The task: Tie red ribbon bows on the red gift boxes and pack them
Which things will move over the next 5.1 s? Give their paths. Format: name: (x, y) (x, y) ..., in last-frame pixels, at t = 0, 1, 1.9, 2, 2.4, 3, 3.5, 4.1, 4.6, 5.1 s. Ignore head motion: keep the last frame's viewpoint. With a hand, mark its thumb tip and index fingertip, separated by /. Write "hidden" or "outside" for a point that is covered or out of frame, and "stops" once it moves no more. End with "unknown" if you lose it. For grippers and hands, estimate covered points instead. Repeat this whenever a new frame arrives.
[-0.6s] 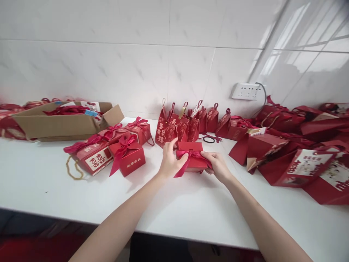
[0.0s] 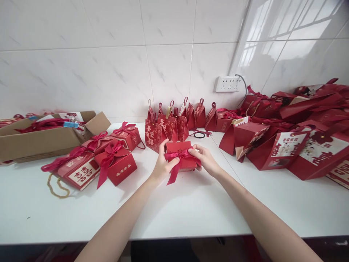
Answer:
left hand: (179, 157)/(170, 141) (182, 156)/(170, 146) (182, 156)/(170, 146) (181, 155)/(170, 146) (183, 156)/(171, 146) (183, 156)/(171, 146) (183, 157)/(171, 147) (171, 151)/(171, 153) (175, 152)/(173, 156) (178, 155)/(175, 157)
right hand: (187, 148)/(193, 154) (190, 168)/(201, 169) (193, 171)/(206, 168) (193, 171)/(207, 168) (197, 145)/(202, 157) (193, 147)/(201, 157) (185, 173)/(186, 137) (185, 170)/(186, 138) (185, 170)/(186, 139) (186, 167)/(188, 141)

